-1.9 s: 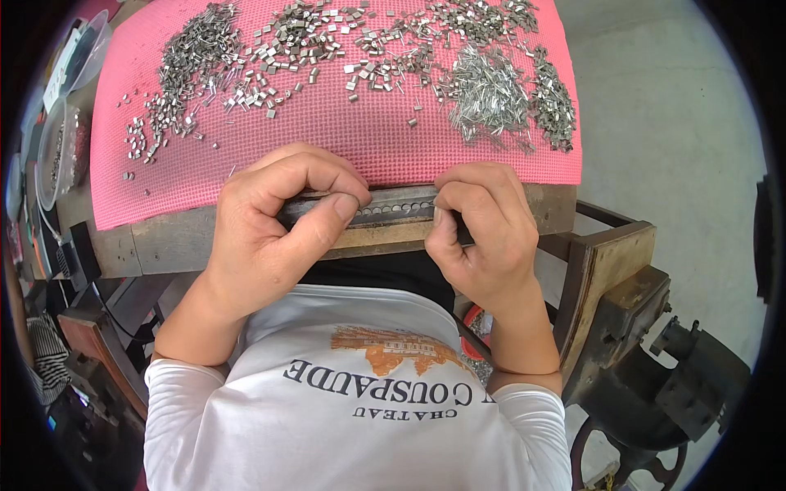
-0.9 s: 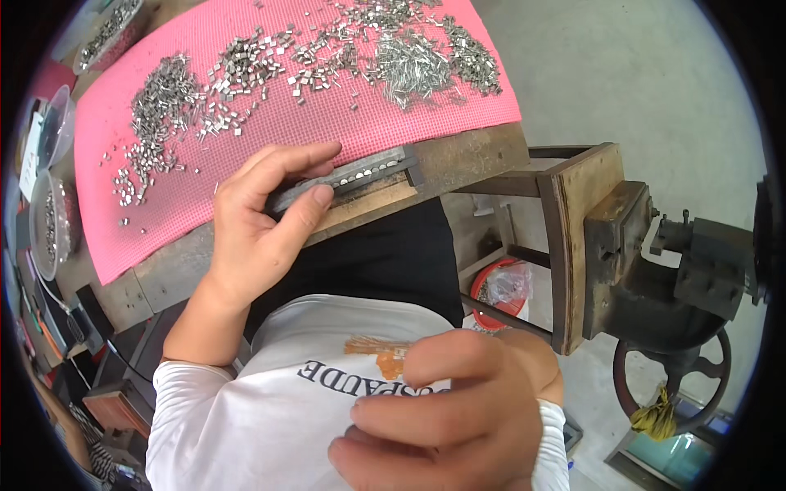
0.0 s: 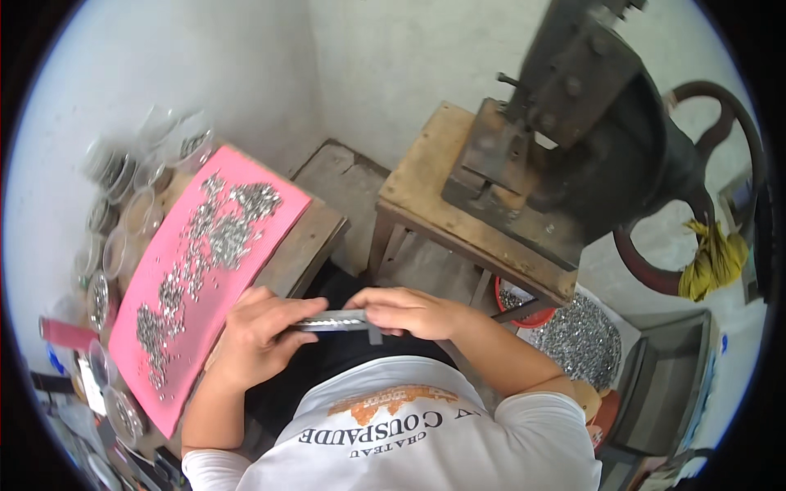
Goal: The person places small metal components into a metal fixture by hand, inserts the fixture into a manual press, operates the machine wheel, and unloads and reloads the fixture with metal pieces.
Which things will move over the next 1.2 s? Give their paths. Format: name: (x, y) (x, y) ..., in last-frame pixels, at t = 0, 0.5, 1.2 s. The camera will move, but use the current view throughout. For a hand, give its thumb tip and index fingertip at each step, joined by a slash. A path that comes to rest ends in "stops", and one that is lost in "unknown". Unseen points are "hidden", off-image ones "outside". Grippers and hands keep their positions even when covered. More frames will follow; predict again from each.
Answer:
long hinged metal fixture: (335, 322) (491, 204) (494, 174)
left hand: (313, 340)/(319, 304) (438, 237)/(457, 184) (467, 217)/(479, 195)
right hand: (361, 316)/(345, 319) (482, 251)/(466, 235) (485, 218)/(477, 206)

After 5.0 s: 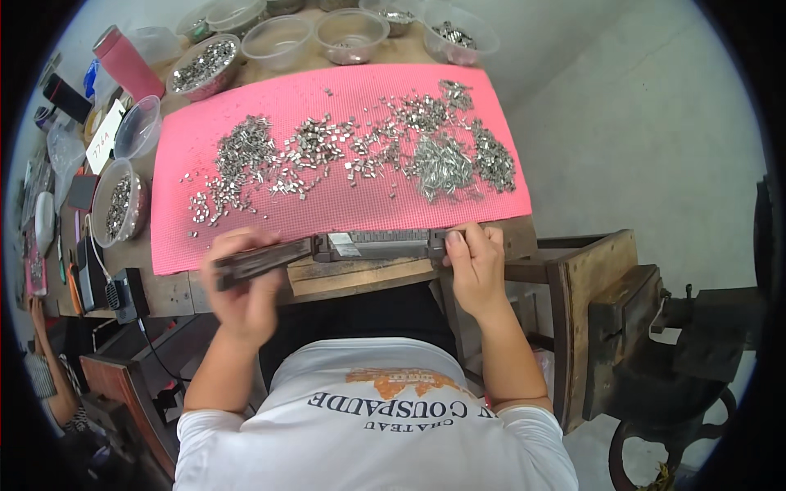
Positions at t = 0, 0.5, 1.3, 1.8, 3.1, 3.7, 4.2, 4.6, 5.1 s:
long hinged metal fixture: (359, 245) (361, 248) (382, 245) (367, 247) (360, 249) stops
left hand: (270, 270)/(242, 240) (266, 274)/(252, 246) (357, 250)/(379, 219) (341, 244)/(344, 196) (378, 90)/(374, 86) (381, 95)/(376, 94) (370, 182)/(369, 177) (392, 248)/(395, 241) (403, 258)/(412, 239)
right hand: (451, 233)/(448, 243) (449, 234)/(464, 239) (417, 242)/(417, 229) (470, 145)/(473, 139) (436, 91)/(441, 89) (437, 87)/(440, 87) (450, 120)/(448, 115) (431, 248)/(433, 238) (430, 252)/(429, 236)

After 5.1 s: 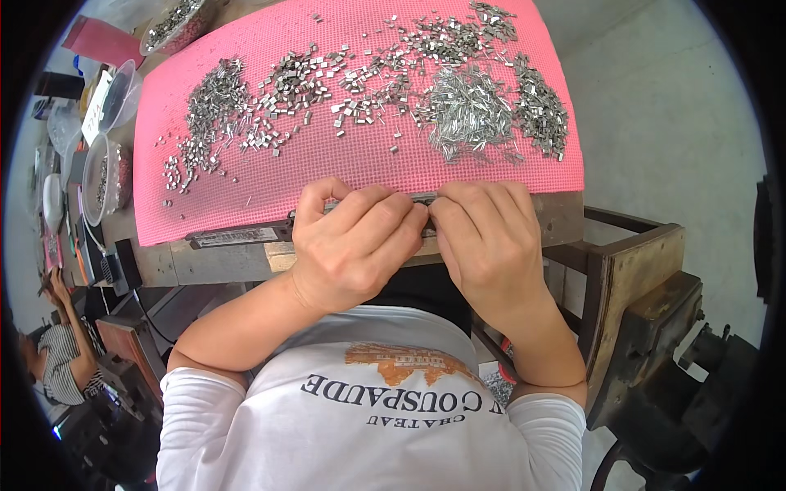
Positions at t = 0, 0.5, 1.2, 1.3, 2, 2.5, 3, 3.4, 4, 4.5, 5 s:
left hand: (407, 229)/(419, 210) (369, 52)/(362, 38) (365, 29)/(360, 27) (362, 28)/(361, 26) (363, 36)/(359, 32) (377, 144)/(372, 129) (384, 225)/(394, 210) (384, 225)/(395, 210) (299, 224)/(299, 192) (202, 175)/(208, 143) (181, 203)/(187, 192)
right hand: (443, 227)/(442, 208) (450, 79)/(452, 74) (439, 11)/(452, 13) (442, 15)/(454, 17) (498, 62)/(499, 56) (437, 221)/(436, 205) (429, 220)/(424, 205) (439, 219)/(436, 204) (466, 210)/(464, 199) (284, 189)/(251, 174) (256, 190)/(207, 171)

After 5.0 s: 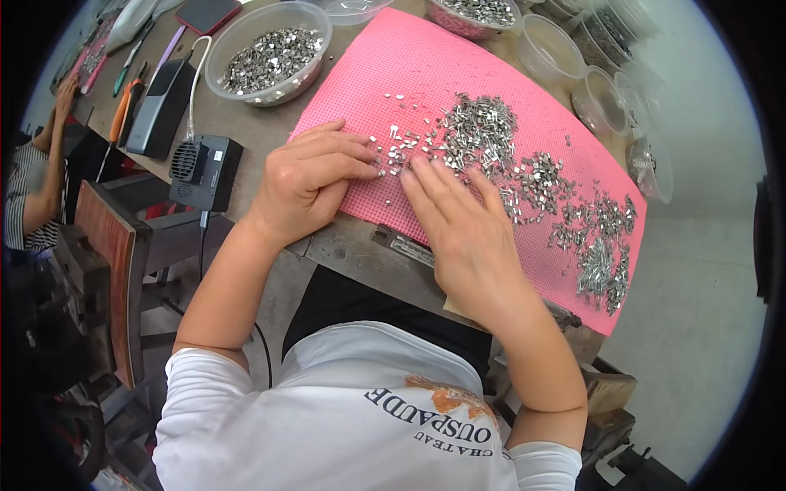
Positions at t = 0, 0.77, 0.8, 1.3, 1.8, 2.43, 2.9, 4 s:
left hand: (344, 171)/(370, 170) (364, 181)/(379, 167) (362, 183)/(376, 167) (340, 166)/(341, 156) (347, 168)/(346, 160) (348, 167)/(362, 156) (359, 172)/(369, 167) (375, 169)/(374, 160)
right hand: (445, 226)/(411, 173) (334, 483)/(291, 480) outside/(310, 477) outside/(282, 464) (429, 379)/(416, 362) (440, 326)/(429, 312) (459, 260)/(461, 242) (445, 208)/(455, 208)

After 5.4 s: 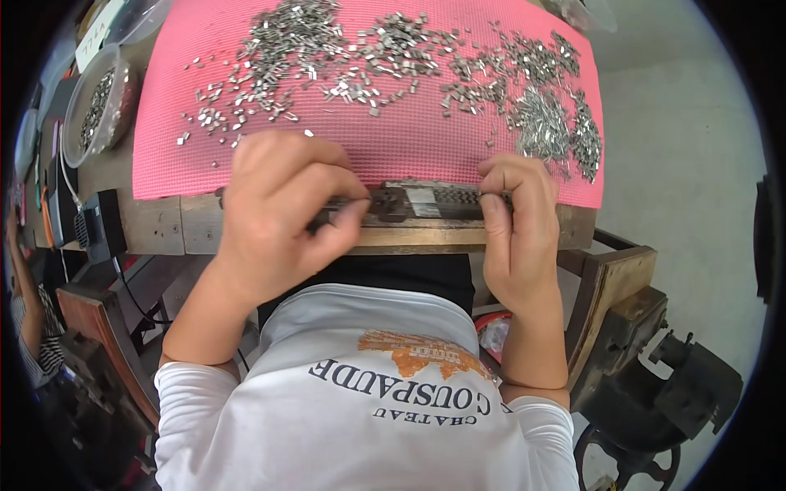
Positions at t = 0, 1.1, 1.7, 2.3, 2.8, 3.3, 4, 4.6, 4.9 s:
small silver metal link: hidden hidden hidden hidden hidden hidden hidden (267, 154) (343, 187)
small silver metal link: hidden hidden hidden hidden hidden hidden hidden (312, 121) (427, 169)
left hand: (337, 201)/(340, 190) (411, 213)/(431, 194) (446, 209)/(465, 186) (329, 174)/(341, 148) (256, 149)/(249, 141) (245, 160)/(237, 148) (249, 160)/(236, 158) (254, 170)/(240, 163) (322, 197)/(315, 181)
right hand: (482, 197)/(483, 184) (469, 215)/(472, 199) (482, 211)/(487, 197) (468, 197)/(465, 179) (295, 136)/(281, 124) (270, 126)/(265, 114) (268, 128)/(270, 123) (326, 121)/(323, 112) (435, 173)/(431, 167)

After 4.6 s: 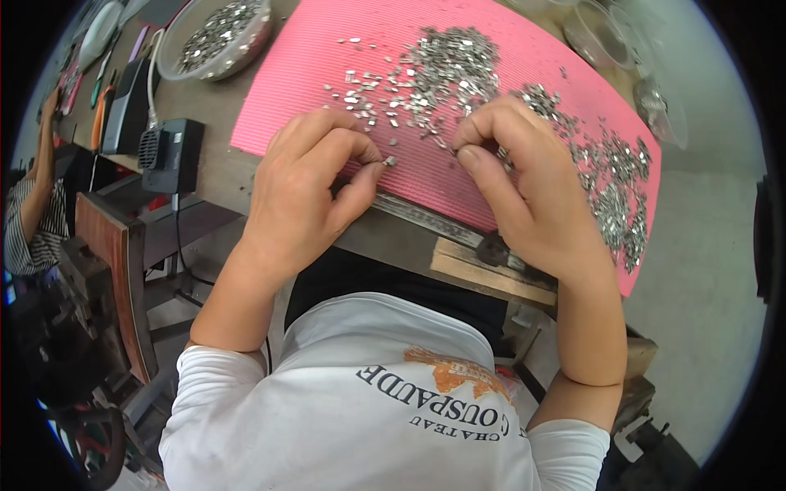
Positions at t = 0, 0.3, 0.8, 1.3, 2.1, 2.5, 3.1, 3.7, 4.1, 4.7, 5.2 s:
long hinged metal fixture: (485, 245) (485, 245) (485, 245) (485, 245) (485, 245) (485, 245) (485, 245) (499, 248) (473, 239) (475, 245) (465, 237)
small silver metal link: (391, 161) (455, 218) (526, 262) hidden hidden hidden hidden hidden hidden hidden hidden
small silver metal link: (453, 152) (529, 228) hidden hidden hidden hidden hidden hidden hidden hidden hidden
left hand: (369, 170)/(363, 158) (433, 220)/(437, 205) (505, 262)/(522, 254) (500, 259)/(527, 254) (505, 252)/(533, 242) (506, 253)/(538, 241) (506, 250)/(541, 240) (505, 257)/(539, 243) (415, 232)/(453, 204) (422, 237)/(449, 229) (426, 232)/(459, 217)
right hand: (465, 158)/(466, 149) (535, 233)/(531, 227) (543, 273)/(556, 269) (533, 268)/(544, 259) (555, 270)/(567, 264) (542, 267)/(546, 260) (536, 268)/(543, 261) (536, 268)/(551, 258) (544, 279)/(567, 258) (540, 284)/(565, 268) (545, 284)/(568, 261)

